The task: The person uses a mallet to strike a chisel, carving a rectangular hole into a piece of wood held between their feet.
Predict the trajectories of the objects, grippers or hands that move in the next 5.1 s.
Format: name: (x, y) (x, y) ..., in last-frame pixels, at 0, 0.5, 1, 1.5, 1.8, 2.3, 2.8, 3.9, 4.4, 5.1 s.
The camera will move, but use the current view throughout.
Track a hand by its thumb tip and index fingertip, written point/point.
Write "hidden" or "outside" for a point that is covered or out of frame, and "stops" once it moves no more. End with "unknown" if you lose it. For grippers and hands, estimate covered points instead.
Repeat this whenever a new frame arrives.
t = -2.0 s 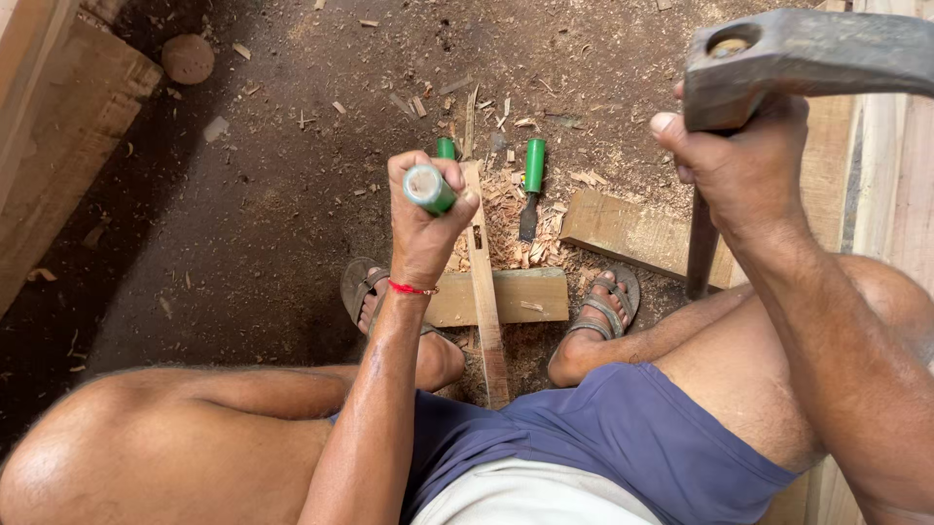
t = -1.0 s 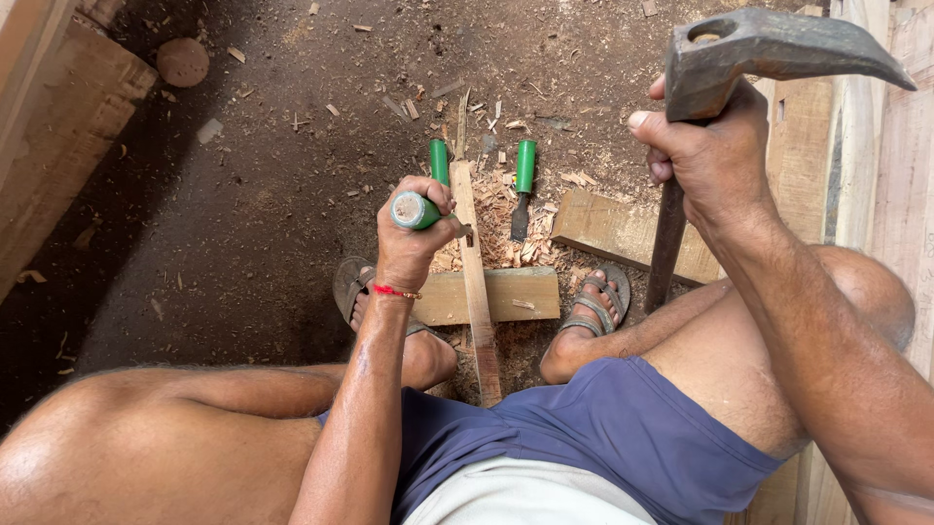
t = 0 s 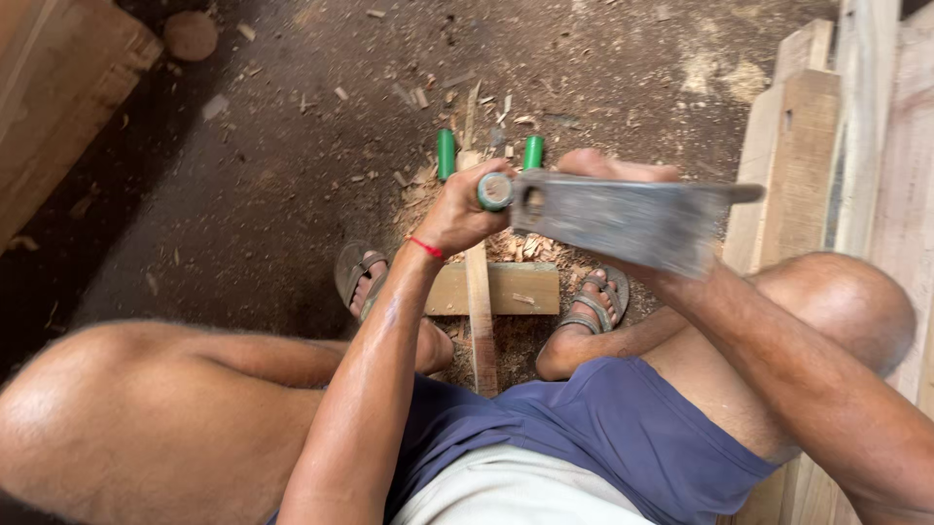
steel adze hammer with dark wooden handle: (620, 216) (628, 201) (678, 117) (655, 127) (632, 153) (582, 187) (599, 195) (707, 162) (711, 172) (690, 163)
green-handled narrow chisel: (492, 198) (465, 187) (433, 174) (443, 191) (462, 201) (468, 202) (474, 211) (431, 164) (445, 177) (457, 170)
left hand: (529, 219)/(522, 200) (520, 232)/(515, 213) (459, 180)/(444, 158) (469, 205)/(463, 183) (495, 208)/(486, 189) (509, 201)/(497, 182) (520, 217)/(510, 201) (458, 166)/(443, 143) (469, 188)/(456, 164) (475, 180)/(470, 159)
right hand: (537, 208)/(546, 191) (532, 200)/(531, 193) (587, 163)/(609, 120) (577, 172)/(599, 130) (556, 177)/(570, 143) (507, 179)/(510, 158) (516, 206)/(530, 186) (653, 153)/(663, 158) (660, 162)/(663, 164) (606, 162)/(626, 178)

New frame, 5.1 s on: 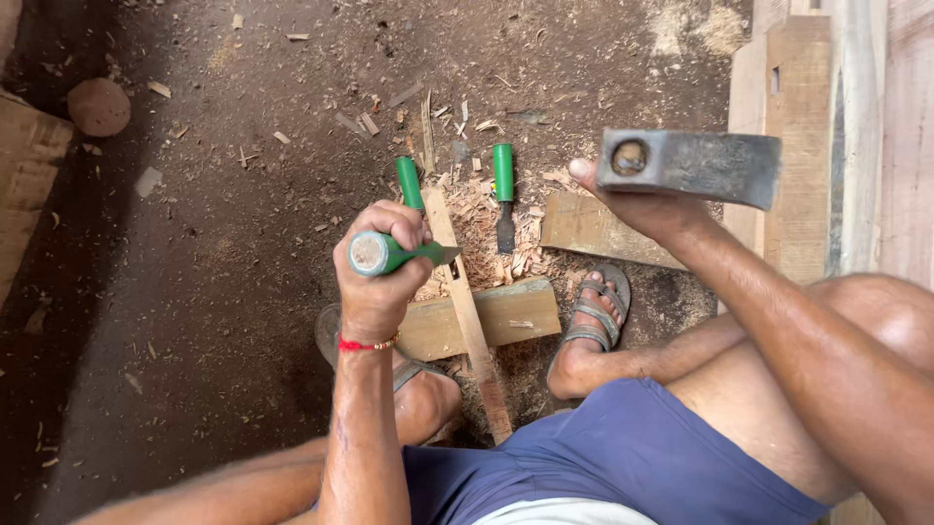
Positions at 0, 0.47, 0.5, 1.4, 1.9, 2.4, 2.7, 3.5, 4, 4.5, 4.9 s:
steel adze hammer with dark wooden handle: (671, 168) (697, 194) (688, 192) (600, 301) (591, 277) (580, 268) (687, 184) (679, 183) (673, 183) (690, 196) (709, 173)
green-handled narrow chisel: (404, 254) (435, 279) (438, 278) (457, 284) (452, 290) (440, 280) (418, 294) (435, 258) (451, 279) (377, 255) (412, 272)
left hand: (428, 256)/(415, 240) (454, 269)/(448, 256) (459, 270)/(455, 257) (505, 279)/(483, 264) (503, 282)/(487, 258) (465, 270)/(457, 255) (453, 282)/(438, 265) (458, 263)/(450, 246) (481, 275)/(470, 266) (369, 193)/(339, 192) (403, 231)/(393, 230)
right hand: (576, 181)/(602, 191) (580, 206)/(598, 164) (576, 213)/(590, 170) (515, 299)/(542, 278) (498, 274)/(504, 253) (508, 247)/(528, 235) (593, 167)/(615, 165) (617, 177)/(625, 179) (612, 182)/(620, 183) (639, 180)/(642, 171) (678, 159)/(686, 151)

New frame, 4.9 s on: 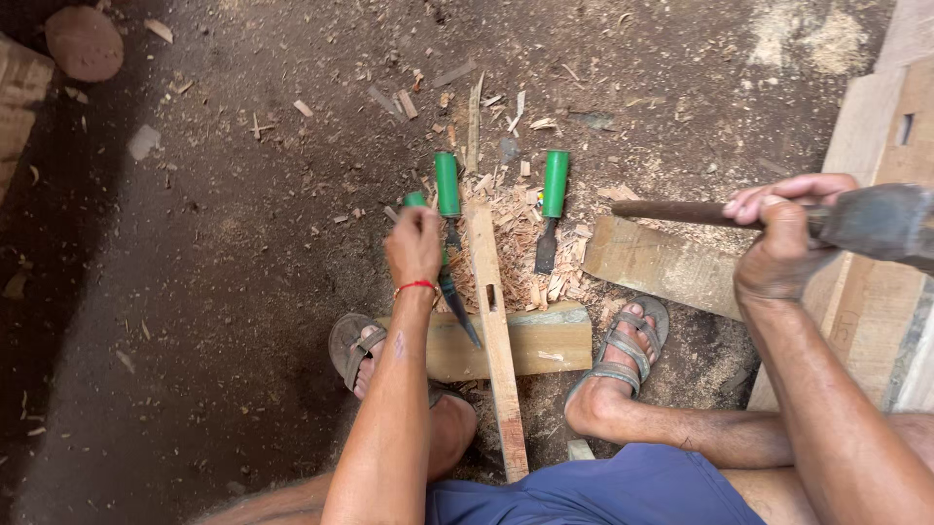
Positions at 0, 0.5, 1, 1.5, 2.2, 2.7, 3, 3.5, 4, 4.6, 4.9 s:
steel adze hammer with dark wooden handle: (817, 220) (800, 210) (793, 225) (795, 230) (790, 231) (790, 239) (741, 258) (657, 312) (632, 319) (626, 321) (807, 306)
green-handled wide chisel: (552, 211) (552, 211) (552, 211) (543, 190) (526, 292) (505, 297) (513, 309) (513, 301) (495, 307) (495, 310) (502, 269)
left hand: (430, 213)/(418, 209) (463, 218)/(479, 246) (517, 164)/(508, 139) (545, 206)/(533, 183) (544, 284)/(547, 253) (534, 302)/(531, 279) (535, 317)/(540, 292) (538, 320)/(543, 286) (530, 319)/(534, 278) (524, 321)/(528, 297) (525, 269)/(507, 205)
right hand: (781, 195)/(795, 189) (782, 192)/(799, 183) (747, 197)/(763, 195) (745, 206)/(761, 197) (629, 224)/(650, 224) (643, 255)/(661, 242) (615, 296)/(630, 257) (584, 323)/(585, 298) (570, 332)/(568, 307) (559, 315)/(558, 298) (628, 288)/(654, 241)

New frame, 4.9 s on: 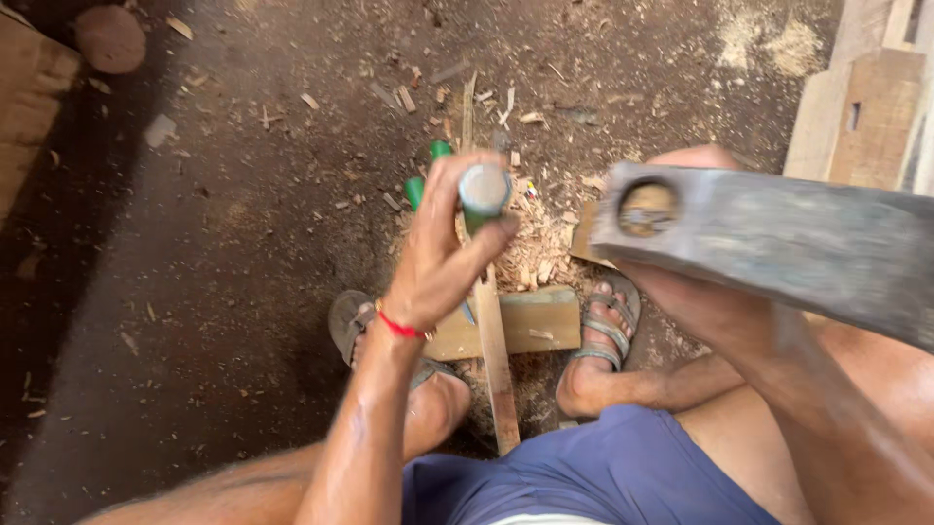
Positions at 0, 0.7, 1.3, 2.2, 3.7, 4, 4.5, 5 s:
steel adze hammer with dark wooden handle: (752, 241) (708, 250) (616, 291) (606, 259) (682, 222) (660, 227) (620, 267) (618, 268)
green-handled wide chisel: (483, 213) (482, 272) (486, 285) (482, 255) (474, 234) (480, 251) (487, 264) hidden
left hand: (510, 232)/(491, 172) (528, 276)/(509, 268) (534, 290)/(524, 264) (534, 273)/(525, 252) (525, 240)/(506, 225) (530, 261)/(510, 247) (536, 280)/(529, 248) (510, 267)/(510, 243)
right hand: (599, 239)/(620, 196) (591, 275)/(596, 239) (537, 289)/(537, 265) (534, 270)/(534, 247) (581, 272)/(590, 248) (575, 273)/(587, 254) (548, 272)/(554, 244) (541, 265)/(546, 258)

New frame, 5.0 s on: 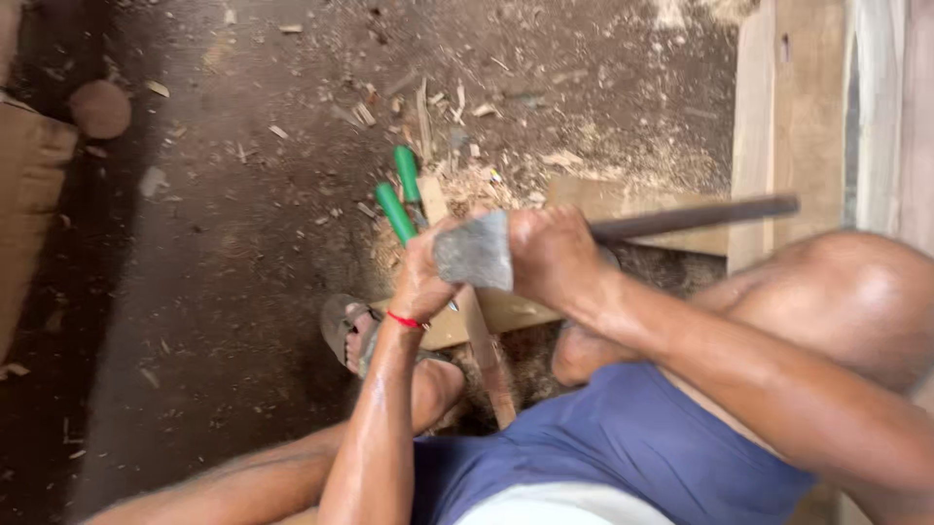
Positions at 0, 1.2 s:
steel adze hammer with dark wooden handle: (555, 239) (603, 151)
right hand: (486, 250)/(487, 242) (527, 204)/(539, 154)

